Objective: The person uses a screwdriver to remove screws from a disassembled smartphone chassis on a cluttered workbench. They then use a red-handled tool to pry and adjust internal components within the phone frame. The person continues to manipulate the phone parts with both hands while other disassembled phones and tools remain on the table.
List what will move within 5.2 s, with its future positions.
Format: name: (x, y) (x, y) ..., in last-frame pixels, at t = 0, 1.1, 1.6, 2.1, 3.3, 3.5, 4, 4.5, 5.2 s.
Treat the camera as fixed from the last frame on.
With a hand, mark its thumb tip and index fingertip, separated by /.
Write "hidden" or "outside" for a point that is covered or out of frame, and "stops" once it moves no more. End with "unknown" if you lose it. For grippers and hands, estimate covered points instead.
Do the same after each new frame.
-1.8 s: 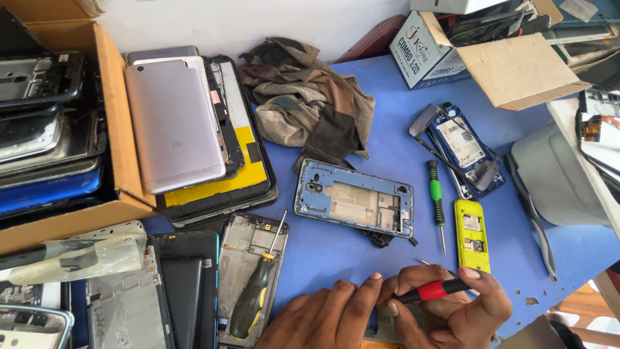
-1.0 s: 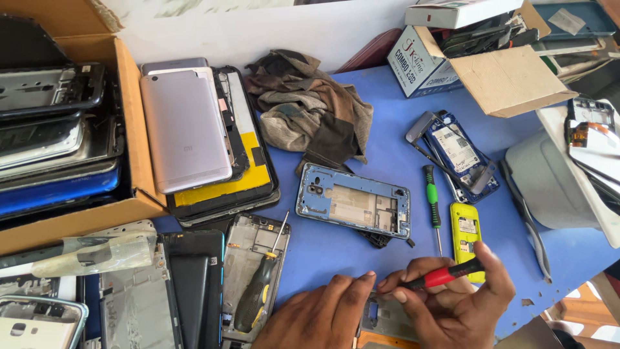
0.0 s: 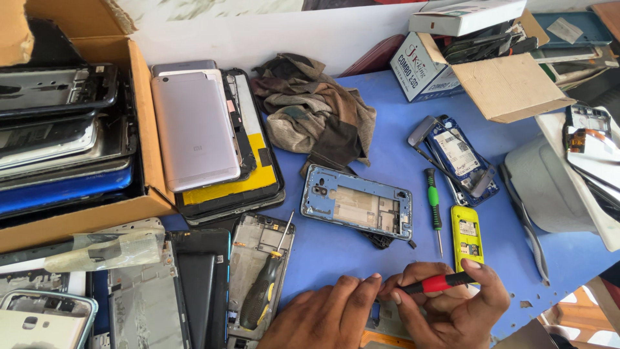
red and black screwdriver: (433, 284) (435, 278) (432, 283) (433, 280) (429, 277) (428, 276) (426, 279) (434, 271) (424, 273)
left hand: (366, 315)/(366, 278) (368, 316)/(367, 279) (367, 311)/(366, 278) (363, 309)/(366, 279) (358, 323)/(361, 278) (372, 342)/(363, 275) (363, 327)/(364, 278) outside/(365, 276) outside/(365, 279)
right hand: (399, 294)/(462, 267) (402, 290)/(473, 253) (398, 295)/(461, 266) (401, 293)/(466, 258) (397, 292)/(461, 251) (396, 291)/(458, 251) (392, 294)/(451, 254) (402, 285)/(465, 239) (393, 291)/(449, 245)

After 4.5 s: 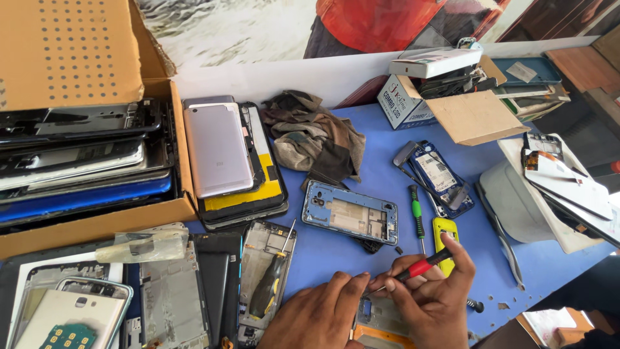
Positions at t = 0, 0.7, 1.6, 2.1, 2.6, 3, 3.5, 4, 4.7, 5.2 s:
phone chassis with orange flex cable: (378, 320) (376, 321) (378, 322) (379, 322) (379, 319) (379, 314) (377, 309) stops
left hand: (366, 343)/(357, 274) outside/(357, 276) outside/(358, 276) outside/(357, 277) outside/(361, 277) outside/(361, 274) (367, 337)/(360, 270) (364, 336)/(359, 265) stops
right hand: (390, 282)/(441, 239) (383, 288)/(428, 245) (381, 290)/(425, 245) (382, 292)/(425, 246) (389, 284)/(435, 240) (388, 283)/(433, 240) (385, 283)/(426, 241) (381, 283)/(423, 240) stops

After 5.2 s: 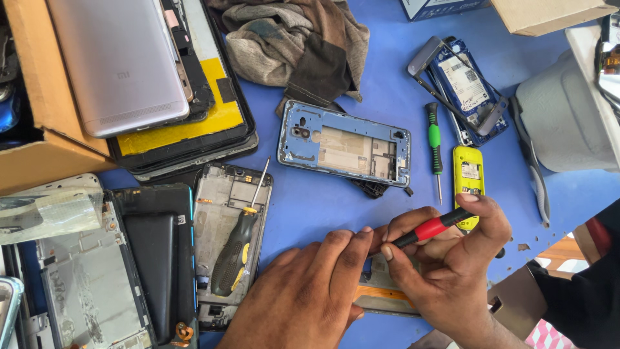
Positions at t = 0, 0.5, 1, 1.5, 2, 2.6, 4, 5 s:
right hand: (387, 249)/(452, 200) (397, 246)/(475, 188) (395, 245)/(468, 191) (394, 243)/(465, 190) (395, 242)/(463, 194) (384, 246)/(454, 211) (392, 245)/(461, 195) (387, 245)/(458, 193)

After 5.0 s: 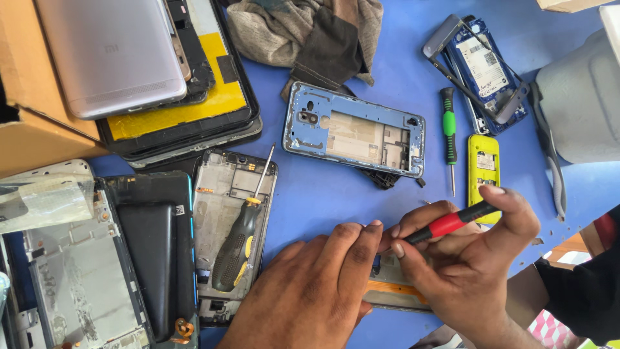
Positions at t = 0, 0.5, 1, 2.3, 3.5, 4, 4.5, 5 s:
red and black screwdriver: (443, 226) (445, 226) (447, 224) (448, 226) (447, 228) (445, 230) (512, 243) (530, 270)
phone chassis with orange flex cable: (388, 280) (389, 280) (391, 281) (391, 282) (389, 282) (388, 283) (403, 282) (420, 296)
left hand: (367, 315)/(368, 225) (366, 317)/(366, 228) (368, 319)/(369, 227) (364, 317)/(365, 230) (365, 317)/(364, 232) (364, 318)/(368, 232) (368, 322)/(373, 233) outside/(373, 248)
right hand: (398, 241)/(479, 188) (402, 242)/(478, 196) (403, 239)/(485, 189) (403, 240)/(481, 198) (403, 241)/(482, 202) (401, 246)/(477, 203) (456, 250)/(584, 206) (487, 274)/(609, 242)

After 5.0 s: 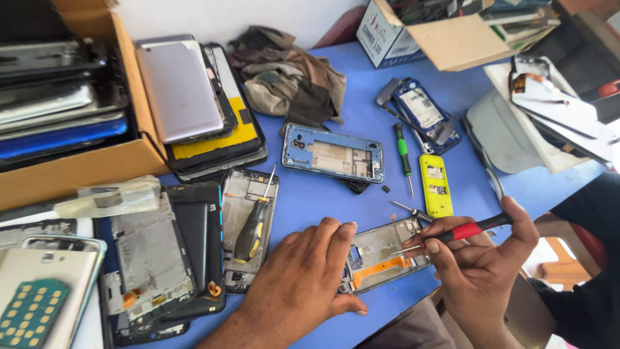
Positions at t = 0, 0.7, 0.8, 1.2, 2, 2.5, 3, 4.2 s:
red and black screwdriver: (459, 233) (485, 245) (485, 247) (456, 256) (434, 253) (417, 257) (425, 288) (418, 269)
phone chassis with orange flex cable: (383, 255) (389, 275) (392, 277) (391, 275) (387, 267) (388, 269) (397, 268) (378, 258)
left hand: (362, 318)/(346, 223) (348, 268)/(332, 250) (349, 266)/(333, 254) (367, 297)/(346, 258) (372, 317)/(352, 245) (380, 303)/(360, 271) (369, 288)/(372, 271) (362, 316)/(358, 230)
right hand: (434, 242)/(499, 203) (473, 248)/(523, 214) (475, 249)/(521, 216) (439, 261)/(490, 225) (428, 258)/(465, 224) (413, 262)/(450, 236) (431, 306)/(436, 271) (379, 268)/(383, 254)

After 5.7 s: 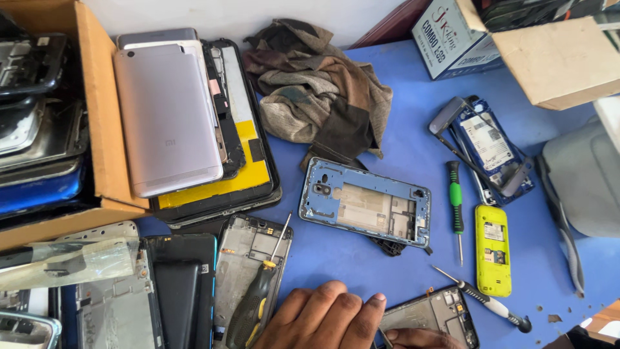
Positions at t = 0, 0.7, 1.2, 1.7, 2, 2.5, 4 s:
red and black screwdriver: (386, 339) (383, 347) (379, 345) outside outside outside outside
phone chassis with orange flex cable: (424, 320) (425, 312) (422, 312) (422, 311) (420, 320) (416, 331) (411, 322)
left hand: (373, 327)/(372, 298) (362, 309)/(360, 311) (368, 311)/(357, 320) (370, 314)/(363, 309) (367, 318)/(360, 312) (369, 330)/(359, 317) (372, 332)/(365, 308)
right hand: (390, 346)/(385, 339) outside/(383, 344) outside/(384, 346) outside/(408, 347) outside/(424, 329) outside (405, 348)/(416, 335)

